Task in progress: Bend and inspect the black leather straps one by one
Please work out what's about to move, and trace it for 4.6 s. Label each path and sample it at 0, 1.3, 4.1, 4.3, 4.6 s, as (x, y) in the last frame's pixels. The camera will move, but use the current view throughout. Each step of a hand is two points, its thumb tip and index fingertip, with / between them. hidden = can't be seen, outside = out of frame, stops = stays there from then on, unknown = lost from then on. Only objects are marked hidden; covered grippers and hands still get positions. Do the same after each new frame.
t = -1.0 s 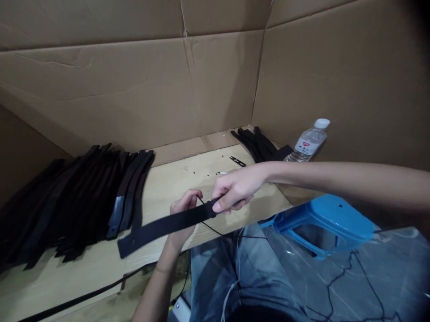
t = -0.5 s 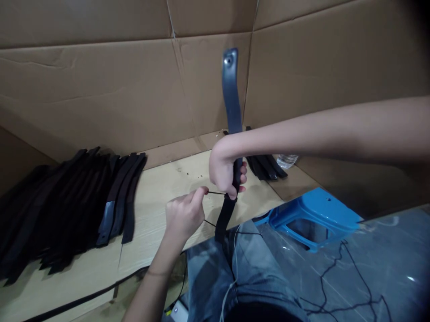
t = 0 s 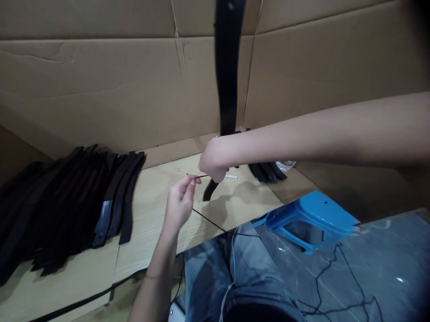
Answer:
curved black leather strap: (227, 125) (204, 171) hidden (244, 148) (234, 160)
left hand: (197, 182)/(201, 185) (195, 182)/(197, 186) (196, 184)/(199, 193) (187, 187)/(190, 196) (177, 188)/(176, 194)
right hand: (200, 165)/(207, 168) (195, 176)/(207, 183) unknown

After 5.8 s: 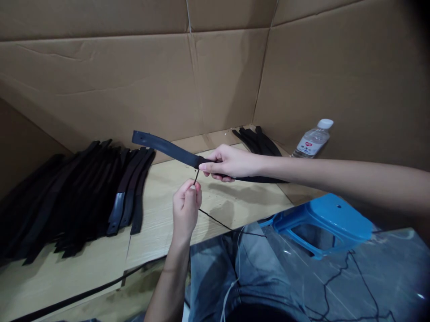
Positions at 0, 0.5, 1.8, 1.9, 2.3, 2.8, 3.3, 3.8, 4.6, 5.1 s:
curved black leather strap: (212, 166) (208, 181) (214, 194) (208, 190) (199, 163) (193, 159) (191, 164) (190, 169) stops
thin black cord: (214, 218) (213, 223) (218, 220) (216, 216) (205, 209) (195, 201) (192, 200) (193, 201) (196, 210) (195, 208)
left hand: (195, 188)/(197, 197) (194, 189)/(201, 199) (208, 184)/(209, 187) (200, 178)/(201, 181) (181, 159)/(177, 163) (176, 158)/(170, 164) (175, 161)/(175, 165) (174, 162)/(177, 158) (177, 167)/(178, 166) (175, 169)/(171, 169)
right hand: (199, 168)/(208, 177) (202, 182)/(209, 194) (220, 207)/(212, 207) (221, 213)/(212, 203) (221, 172)/(220, 175) (212, 164)/(212, 169) (208, 169)/(212, 179) (206, 174)/(209, 185) (212, 175)/(214, 181) (209, 177)/(213, 184)

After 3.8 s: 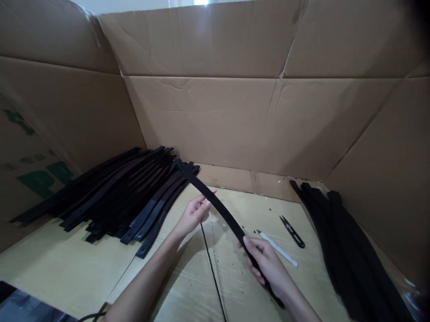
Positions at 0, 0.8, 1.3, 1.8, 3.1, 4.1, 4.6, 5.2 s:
curved black leather strap: (225, 214) (224, 211) (222, 215) (226, 223) (226, 216) (226, 226) (228, 221) (226, 223)
thin black cord: (212, 267) (209, 279) (210, 279) (211, 280) stops
left hand: (212, 201)/(217, 194) (212, 204)/(213, 201) (209, 206)/(206, 204) (210, 206)/(215, 198) (210, 205)/(205, 203) (208, 203)/(207, 204) (211, 203)/(211, 202) (210, 205)/(211, 203)
right hand: (243, 236)/(240, 249) (248, 236)/(247, 244) (244, 239)/(245, 251) (242, 244)/(251, 263) (241, 239)/(247, 256) (244, 247)/(234, 245) (242, 243)/(235, 237) (241, 245)/(240, 256)

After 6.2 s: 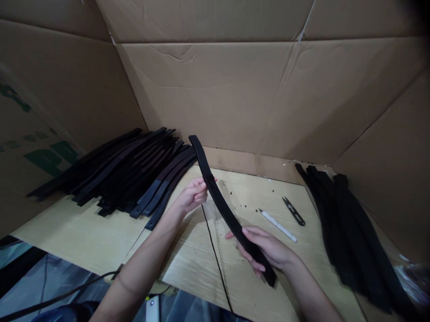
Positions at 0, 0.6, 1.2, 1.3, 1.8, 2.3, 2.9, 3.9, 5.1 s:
curved black leather strap: (226, 211) (229, 192) (230, 198) (229, 196) (228, 199) (225, 198) (228, 193) (228, 200) (230, 190)
thin black cord: (216, 255) (215, 253) (215, 253) (214, 252) (214, 252) (209, 250) stops
left hand: (207, 185)/(214, 183) (212, 183)/(210, 181) (211, 183)/(205, 182) (211, 183)/(206, 181) (209, 184)/(216, 174) (210, 180)/(205, 184) (209, 185)/(210, 181) stops
right hand: (241, 230)/(227, 237) (244, 217)/(240, 211) (243, 218)/(243, 225) (245, 218)/(242, 224) (248, 220)/(236, 226) (247, 220)/(241, 219) (253, 213)/(250, 215) (249, 217)/(256, 234) (249, 214)/(245, 213)

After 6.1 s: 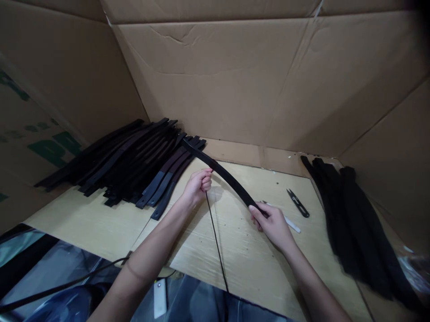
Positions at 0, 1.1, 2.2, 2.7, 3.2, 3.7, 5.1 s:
curved black leather strap: (234, 183) (231, 187) (230, 186) (231, 191) (230, 194) (231, 187) (235, 190)
thin black cord: (216, 241) (216, 240) (215, 239) (215, 241) (219, 240) (214, 220) (214, 225)
right hand: (250, 207)/(252, 219) (248, 216)/(243, 207) (253, 206)/(249, 206) (252, 211)/(256, 223) (246, 217)/(240, 219) (249, 209)/(241, 203) (251, 210)/(239, 215)

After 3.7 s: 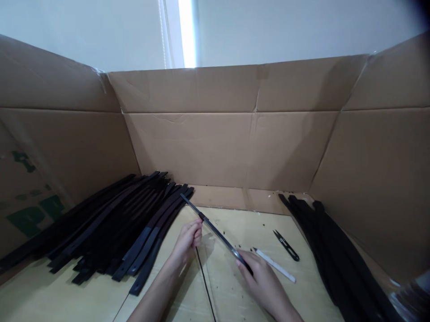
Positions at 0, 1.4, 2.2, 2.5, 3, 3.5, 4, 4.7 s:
curved black leather strap: (220, 236) (224, 240) (218, 238) (220, 234) (217, 238) (217, 236) (219, 253) (220, 237)
thin black cord: (205, 283) (205, 289) (202, 291) (203, 292) (202, 293) stops
left hand: (204, 223)/(201, 226) (204, 224)/(204, 223) (204, 220)/(201, 223) (203, 225)/(205, 221) (201, 225)/(200, 230) (202, 222)/(203, 225) (198, 225)/(206, 218) (201, 222)/(194, 230)
right hand: (240, 261)/(232, 254) (241, 262)/(231, 270) (237, 265)/(231, 255) (243, 259)/(236, 249) (238, 262)/(231, 253) (237, 264)/(239, 278) (239, 272)/(230, 289) (236, 260)/(239, 276)

